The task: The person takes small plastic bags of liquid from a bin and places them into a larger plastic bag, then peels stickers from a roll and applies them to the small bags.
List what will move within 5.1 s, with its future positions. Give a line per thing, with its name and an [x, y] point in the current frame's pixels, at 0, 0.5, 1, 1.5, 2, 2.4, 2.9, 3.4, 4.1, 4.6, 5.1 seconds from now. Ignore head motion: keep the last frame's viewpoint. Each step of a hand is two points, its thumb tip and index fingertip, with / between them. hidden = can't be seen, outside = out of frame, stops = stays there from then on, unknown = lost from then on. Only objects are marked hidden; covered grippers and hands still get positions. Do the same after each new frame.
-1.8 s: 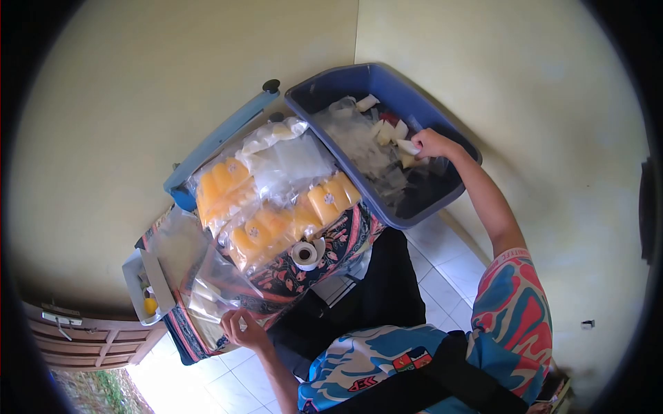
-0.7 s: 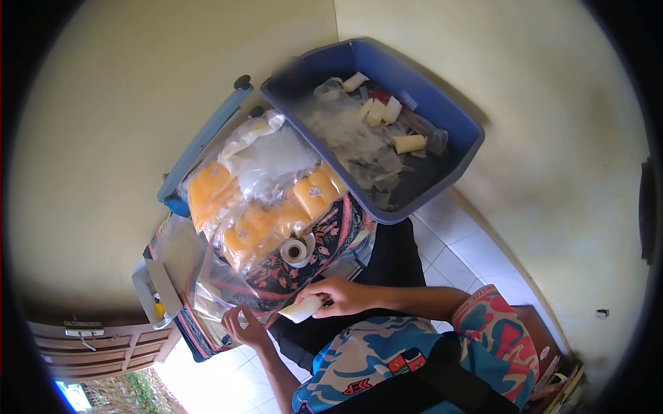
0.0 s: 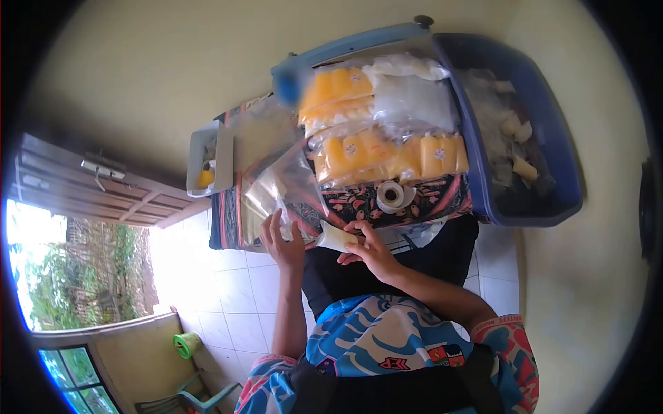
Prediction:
large clear plastic bag: [284, 193] [273, 188] [271, 188] [275, 189] [290, 193] [290, 191] [278, 189] [285, 187] [270, 190] stops
small pouch of milky liquid: [337, 238] [296, 200] [282, 173] stops
small pouch of cream liquid: [525, 169] [525, 169] [525, 169] [525, 169] [525, 169] [523, 169] [535, 154] [498, 157] [296, 190] [291, 163] [298, 164]
left hand: [295, 223]/[280, 210] [284, 220]/[285, 215] [287, 226]/[289, 224] [291, 231]/[295, 227] [293, 229]/[295, 229] [290, 224]/[282, 226] [296, 223]/[292, 220] [296, 218]/[292, 214] [285, 219]/[284, 216] [292, 221]/[293, 221] [300, 207]/[296, 191]
right hand: [346, 247]/[342, 234] [301, 219]/[296, 204] [286, 182]/[289, 167] [286, 185]/[289, 173] [441, 222]/[431, 210] [535, 176]/[533, 169] [542, 163]/[544, 154] [499, 178]/[510, 151] [306, 214]/[300, 204] [301, 186]/[293, 171] [299, 190]/[295, 176]

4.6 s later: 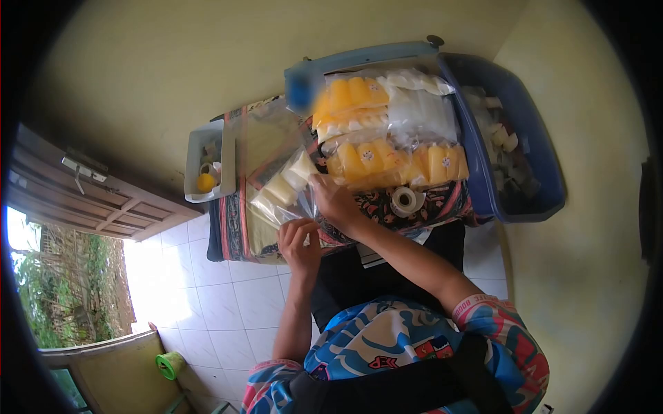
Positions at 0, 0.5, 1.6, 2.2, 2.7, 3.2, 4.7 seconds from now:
large clear plastic bag: [288, 189] [289, 191] [303, 189] [305, 191] [305, 192] [307, 190] [316, 191]
empty clear plastic wrapper: [480, 116] [480, 116] [480, 116] [480, 116] [480, 116] [477, 108] [492, 92]
left hand: [312, 227]/[315, 225] [321, 211]/[319, 195] [320, 217]/[322, 212] [312, 226]/[309, 222] [318, 228]/[319, 227] [321, 233]/[324, 230] [327, 224]/[333, 223]
right hand: [317, 191]/[310, 176] [316, 195]/[314, 181] [315, 193]/[315, 173] [474, 201]/[470, 193] [509, 139]/[505, 130] [486, 130]/[487, 127] [496, 114]/[492, 108]

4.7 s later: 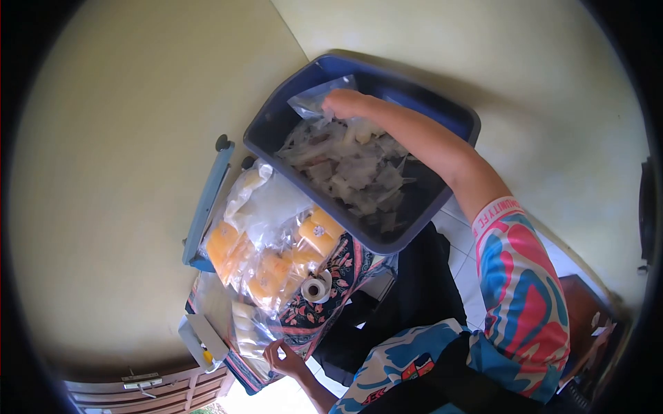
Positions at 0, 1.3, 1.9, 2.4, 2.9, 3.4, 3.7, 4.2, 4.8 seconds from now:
large clear plastic bag: [254, 331] [255, 330] [256, 330] [254, 329] [254, 332] [247, 336] [247, 339] [247, 336] [242, 343]
small pouch of milky liquid: hidden hidden hidden hidden hidden hidden hidden [337, 82] [296, 341]
empty clear plastic wrapper: [319, 98] [303, 127] [303, 127] [303, 127] [303, 127] hidden hidden hidden hidden
left hand: [280, 343]/[281, 341] [290, 336]/[290, 334] [289, 341]/[290, 339] [289, 338]/[285, 337] [287, 341]/[276, 338] [283, 349]/[275, 346] [281, 354]/[277, 351] [280, 350]/[271, 349] [271, 352]/[268, 351]
right hand: [337, 117]/[330, 115] [343, 121]/[340, 116] [347, 120]/[340, 112] [341, 127]/[333, 115] [373, 111]/[374, 109] [375, 110]/[372, 111] [371, 105]/[380, 108] [343, 93]/[327, 71] [311, 348]/[302, 345]

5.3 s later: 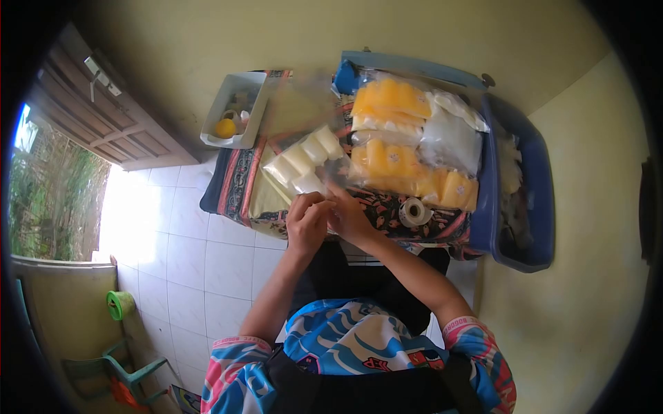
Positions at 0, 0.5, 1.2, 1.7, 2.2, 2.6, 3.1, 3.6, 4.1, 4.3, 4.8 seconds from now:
large clear plastic bag: [308, 167] [305, 166] [313, 164] [322, 168] [323, 166] [320, 167] [322, 165] [315, 165] [308, 167] [307, 165] [303, 160]
small pouch of milky liquid: [310, 185] [284, 171] hidden hidden hidden hidden hidden hidden hidden hidden hidden
small pouch of milky liquid: hidden hidden hidden hidden hidden [509, 152] [532, 159] [569, 185] [358, 227] [342, 205] [312, 159]
left hand: [325, 205]/[330, 202] [322, 207]/[326, 208] [315, 213]/[319, 211] [308, 208]/[312, 210] [305, 199]/[303, 196] [305, 202]/[304, 198] [307, 201]/[308, 198] [315, 202]/[314, 196] [311, 197]/[312, 196] [311, 198]/[314, 196] [316, 194]/[317, 187]
right hand: [324, 208]/[319, 189] [305, 193]/[297, 169] [304, 208]/[297, 187] [480, 238]/[475, 227] [523, 162]/[521, 153] [517, 156]/[515, 153] [535, 165]/[539, 158] [572, 187]/[586, 163] [366, 228]/[359, 219] [345, 216]/[344, 198] [313, 171]/[319, 157]

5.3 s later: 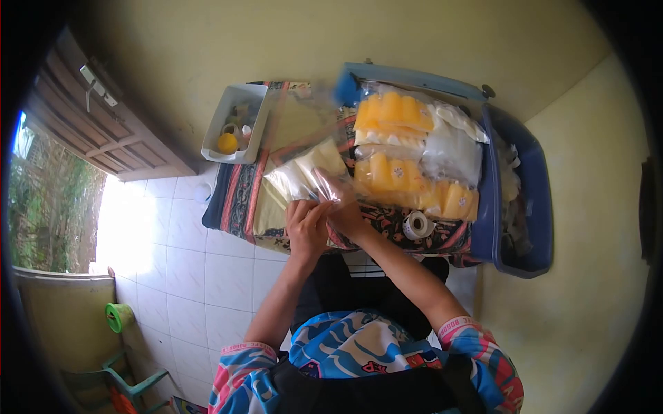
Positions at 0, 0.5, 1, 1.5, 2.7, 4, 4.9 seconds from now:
large clear plastic bag: [309, 176] [326, 178] [326, 179] [326, 180] [316, 176] [319, 173] [319, 181]
left hand: [325, 210]/[329, 202] [327, 210]/[327, 205] [319, 207]/[318, 204] [319, 210]/[320, 207] [332, 200]/[333, 194] [326, 208]/[325, 200] [319, 227]/[323, 227]
right hand: [319, 194]/[319, 169] [350, 230]/[351, 202] [515, 197]/[516, 192] [507, 198]/[508, 191] [382, 245]/[380, 238] [356, 245]/[350, 223] [508, 184]/[504, 176]

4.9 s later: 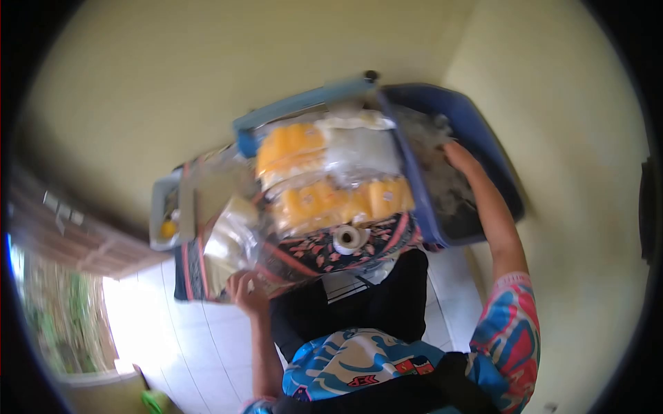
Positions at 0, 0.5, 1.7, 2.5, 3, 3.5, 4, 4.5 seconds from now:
small pouch of milky liquid: hidden hidden [284, 262] [241, 259] [226, 261] [222, 258] [218, 253] [216, 254]
left hand: [253, 275]/[255, 274] [254, 269]/[255, 267] [253, 270]/[252, 269] [256, 274]/[254, 272] [254, 275]/[252, 274] [254, 277]/[253, 278] [254, 277]/[253, 277] [244, 285]/[248, 276]
right hand: [444, 151]/[437, 145] [442, 154]/[438, 150] [308, 272]/[307, 264] [265, 267]/[261, 261] [246, 268]/[239, 262] [243, 268]/[240, 262] [241, 267]/[233, 258] [292, 227]/[281, 223]

